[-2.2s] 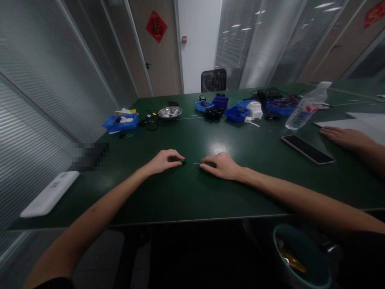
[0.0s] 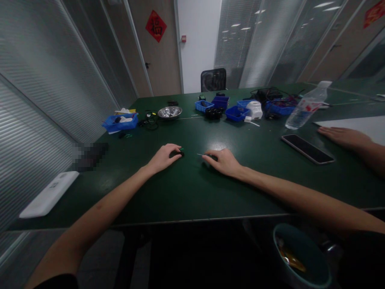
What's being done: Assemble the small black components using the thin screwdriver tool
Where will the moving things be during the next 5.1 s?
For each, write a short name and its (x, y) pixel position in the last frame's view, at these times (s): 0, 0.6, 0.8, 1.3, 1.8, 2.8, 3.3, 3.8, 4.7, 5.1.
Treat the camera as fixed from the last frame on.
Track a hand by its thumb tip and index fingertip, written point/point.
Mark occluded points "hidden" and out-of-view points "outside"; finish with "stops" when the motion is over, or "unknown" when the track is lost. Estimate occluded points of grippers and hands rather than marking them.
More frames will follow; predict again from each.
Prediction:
small black component: (178, 153) (150, 143) (132, 142) (118, 143) stops
left hand: (180, 156)/(181, 154) (151, 145)/(150, 143) (134, 144)/(133, 143) (122, 143)/(118, 143) (119, 142)/(117, 146) (118, 143)/(118, 144) (118, 143)/(117, 143) unknown

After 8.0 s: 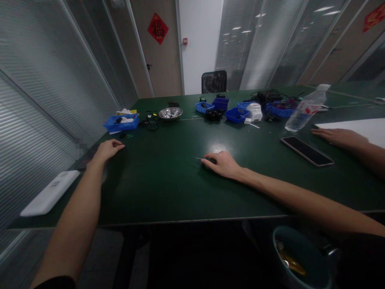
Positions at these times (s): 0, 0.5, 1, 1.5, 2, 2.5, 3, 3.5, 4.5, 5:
thin screwdriver with dark handle: (206, 160) (206, 160) (206, 160) (206, 160) (207, 160) (206, 160) (206, 160) (204, 165) (202, 167) (201, 167)
small black component: (120, 147) (120, 147) (120, 147) (120, 147) (120, 147) (121, 146) (147, 148) (188, 166) stops
left hand: (124, 146)/(120, 145) (124, 146)/(120, 145) (125, 147)/(119, 145) (125, 148)/(119, 147) (124, 147)/(120, 146) (121, 149)/(118, 147) (148, 149)/(148, 149) (187, 169)/(191, 168) stops
right hand: (203, 161)/(203, 160) (203, 161)/(202, 160) (203, 161)/(203, 160) (203, 161)/(202, 160) (203, 161)/(203, 160) (203, 162)/(202, 160) (203, 162)/(202, 161) (202, 167)/(200, 164) (201, 170)/(199, 166) (201, 171)/(199, 167)

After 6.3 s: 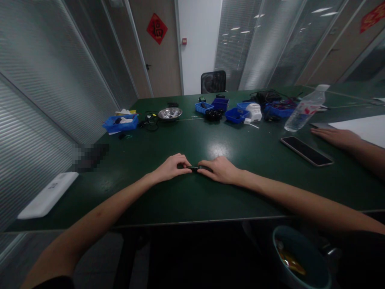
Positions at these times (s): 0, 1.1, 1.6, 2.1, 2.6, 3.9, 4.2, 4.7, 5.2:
thin screwdriver with dark handle: (202, 167) (202, 166) (202, 166) (202, 166) (208, 156) (205, 159) stops
small black component: (191, 169) (192, 168) (192, 167) (192, 168) (191, 168) (190, 170) (188, 166) (155, 147) (127, 143)
left hand: (192, 173)/(192, 169) (191, 173)/(189, 170) (192, 173)/(189, 170) (192, 173)/(189, 170) (191, 173)/(192, 169) (190, 174)/(194, 171) (187, 170)/(191, 166) (155, 149)/(155, 146) (127, 146)/(126, 142)
right hand: (199, 172)/(199, 167) (200, 170)/(199, 165) (200, 169)/(199, 165) (200, 170)/(199, 165) (204, 158)/(204, 157) (204, 161)/(203, 157) stops

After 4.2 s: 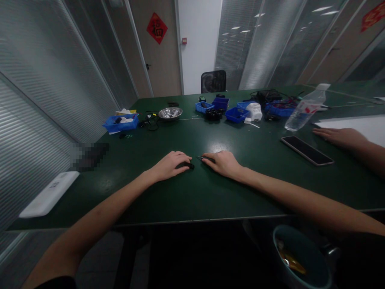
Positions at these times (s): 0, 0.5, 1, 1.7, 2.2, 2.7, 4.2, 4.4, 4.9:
small black component: (188, 165) (155, 146) (127, 143) (127, 142) (127, 142) (128, 143) (128, 142) (131, 142) (173, 156)
left hand: (187, 169)/(191, 165) (155, 148)/(155, 145) (127, 145)/(126, 142) (128, 144)/(126, 141) (124, 147)/(126, 141) (122, 147)/(121, 148) (130, 144)/(128, 142) (133, 144)/(132, 142) (175, 158)/(176, 155)

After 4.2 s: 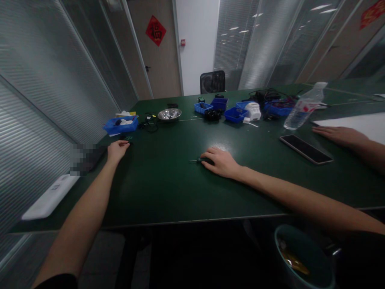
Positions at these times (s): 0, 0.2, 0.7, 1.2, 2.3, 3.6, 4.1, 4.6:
small black component: (128, 144) (131, 143) (172, 156) (182, 164) (187, 166) (186, 168) (186, 168) hidden
left hand: (129, 145)/(128, 144) (133, 145)/(132, 144) (173, 159)/(175, 156) (184, 167)/(185, 165) (188, 170)/(189, 167) unknown

